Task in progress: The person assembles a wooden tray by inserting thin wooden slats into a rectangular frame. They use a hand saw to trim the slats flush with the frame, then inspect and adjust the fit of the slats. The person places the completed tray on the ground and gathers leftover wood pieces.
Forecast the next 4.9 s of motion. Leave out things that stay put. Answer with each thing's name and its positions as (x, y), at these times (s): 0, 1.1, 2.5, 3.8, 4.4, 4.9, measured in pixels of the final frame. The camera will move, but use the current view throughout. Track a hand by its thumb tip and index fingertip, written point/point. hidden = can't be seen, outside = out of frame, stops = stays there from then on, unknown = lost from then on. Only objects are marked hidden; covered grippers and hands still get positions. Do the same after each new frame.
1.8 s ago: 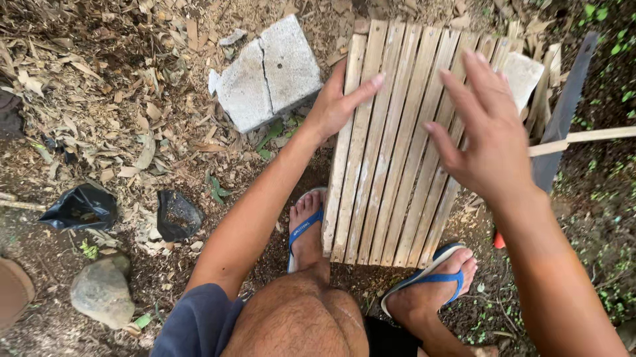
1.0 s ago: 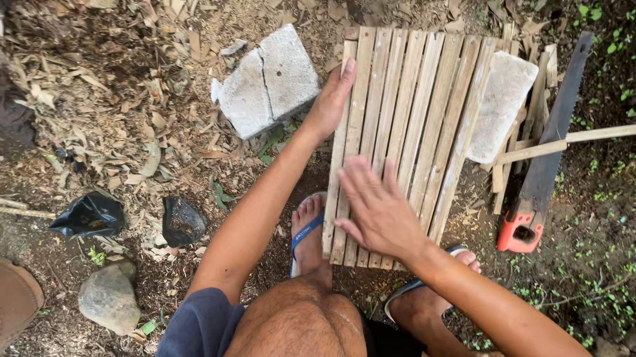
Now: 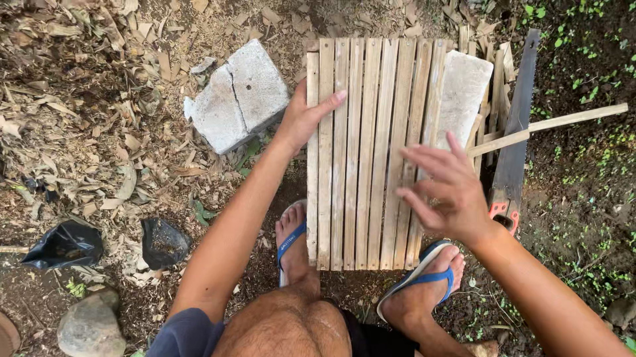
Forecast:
right hand: (401, 194)/(412, 194) (421, 120)/(424, 114) (427, 104)/(444, 63) (416, 129)/(426, 121) (418, 118)/(425, 120) (421, 124)/(428, 119)

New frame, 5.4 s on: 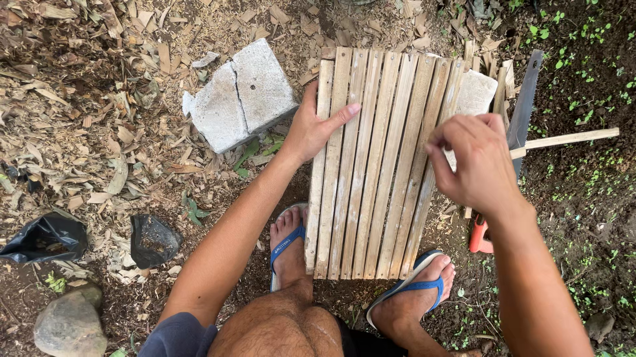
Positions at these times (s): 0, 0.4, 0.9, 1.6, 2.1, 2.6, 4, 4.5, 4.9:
slatted wooden tray: (378, 163) (375, 163) (372, 163) (371, 167) (375, 163) (376, 159) (370, 174) (425, 142) (458, 112)
left hand: (354, 109)/(331, 82) (351, 109)/(328, 82) (350, 107)/(326, 80) (341, 100)/(330, 84) (341, 100)/(331, 84) (338, 96)/(328, 85) (327, 90)/(310, 92) (337, 21)/outside (365, 20)/outside
right hand: (428, 148)/(433, 147) (414, 131)/(429, 123) (579, 16)/(577, 17) (360, 181)/(360, 133) (386, 174)/(409, 124) (319, 245)/(314, 199) (429, 136)/(443, 130) (546, 100)/(505, 94) (608, 59)/(545, 46)

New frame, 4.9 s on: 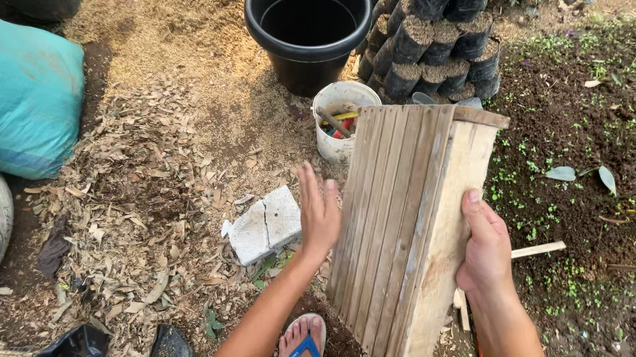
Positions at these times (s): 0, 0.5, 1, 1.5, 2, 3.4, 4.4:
slatted wooden tray: (407, 228) (397, 241) (416, 228) (437, 221) (423, 216) (378, 236) (421, 214)
left hand: (344, 181)/(325, 155) (376, 173)/(367, 133) (369, 209)/(360, 173) (390, 224)/(379, 177) (388, 248)/(393, 207) (431, 260)/(434, 199) (313, 239)/(295, 228)
right hand: (471, 196)/(444, 191) (464, 196)/(440, 187) (493, 195)/(465, 182) (508, 200)/(480, 179) (504, 203)/(475, 181) (466, 221)/(436, 200) (496, 239)/(471, 207)

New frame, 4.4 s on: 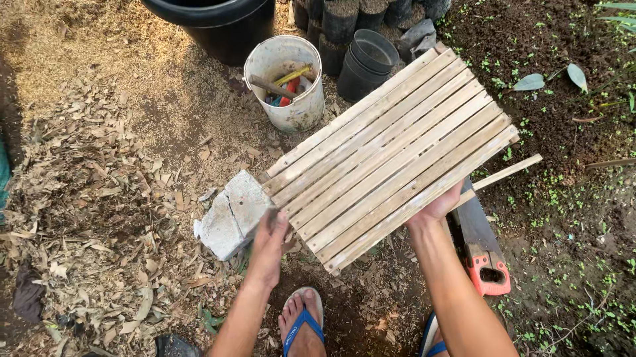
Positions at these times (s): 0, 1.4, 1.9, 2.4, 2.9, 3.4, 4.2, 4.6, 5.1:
slatted wooden tray: (386, 161) (365, 179) (361, 184) (354, 186) (345, 195) (349, 191) stops
left hand: (281, 215)/(266, 206) (292, 227)/(277, 219) (292, 231)/(283, 218) (285, 240)/(279, 226) (284, 238)/(272, 227) (288, 236)/(269, 222) (291, 233)/(267, 221) (289, 232)/(257, 229) (286, 233)/(257, 227)
right hand: (465, 167)/(437, 140) (454, 164)/(437, 161) (455, 166)/(436, 170) (446, 166)/(434, 168) (462, 160)/(488, 133) (372, 235)/(378, 188) (366, 222)/(374, 176) (406, 206)/(414, 173) (424, 189)/(431, 163)

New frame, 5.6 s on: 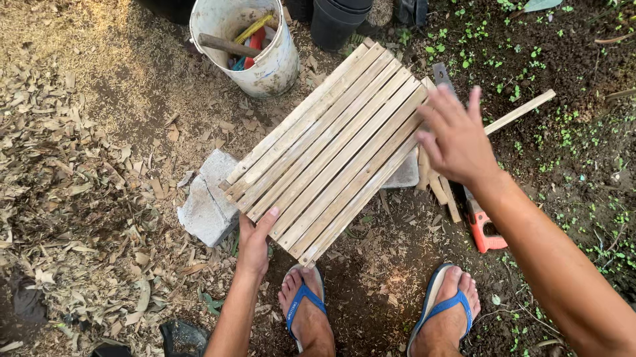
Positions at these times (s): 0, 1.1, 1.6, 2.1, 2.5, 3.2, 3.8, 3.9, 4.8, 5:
slatted wooden tray: (330, 152) (336, 150) (340, 140) (345, 137) (347, 142) (341, 148) (330, 156) (329, 156) (337, 152) (336, 145)
left hand: (274, 211)/(250, 200) (279, 207)/(250, 198) (277, 204)/(258, 186) (245, 206)/(254, 194) (244, 204)/(249, 194) (265, 204)/(247, 190) (262, 215)/(242, 206) (261, 212)/(240, 205) (260, 212)/(242, 202) (256, 214)/(255, 197)
right hand: (414, 133)/(417, 102) (423, 112)/(428, 82) (313, 283)/(288, 247) (271, 253)/(259, 201) (264, 206)/(256, 165) (327, 117)/(325, 90) (379, 77)/(379, 52) (379, 78)/(377, 56) (340, 117)/(359, 65) (284, 247)/(261, 209)

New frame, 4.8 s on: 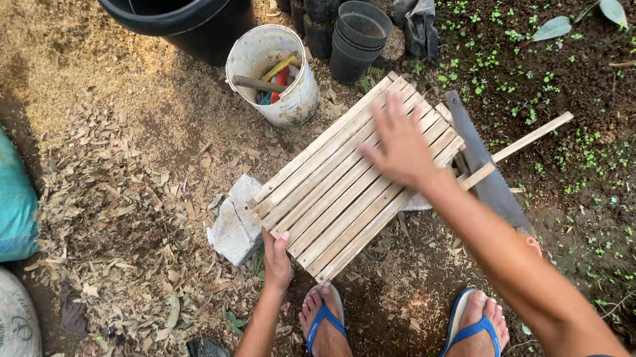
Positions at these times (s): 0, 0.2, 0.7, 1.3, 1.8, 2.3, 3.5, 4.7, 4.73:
slatted wooden tray: (356, 177) (355, 170) (354, 177) (360, 173) (359, 173) (373, 169) (329, 184) stops
left hand: (283, 234)/(265, 224) (279, 236)/(278, 219) (282, 233)/(267, 226) (289, 231)/(276, 211) (297, 235)/(272, 208) (292, 260)/(254, 186) (298, 199)/(286, 173) (248, 188)/(220, 163) (246, 185)/(220, 162)
right hand: (358, 144)/(374, 98) (306, 267)/(284, 231) (369, 176)/(373, 135) (343, 256)/(319, 225) (371, 153)/(365, 118) (519, 93)/(476, 88) (398, 163)/(417, 131) (394, 167)/(405, 141) (394, 167)/(404, 141)

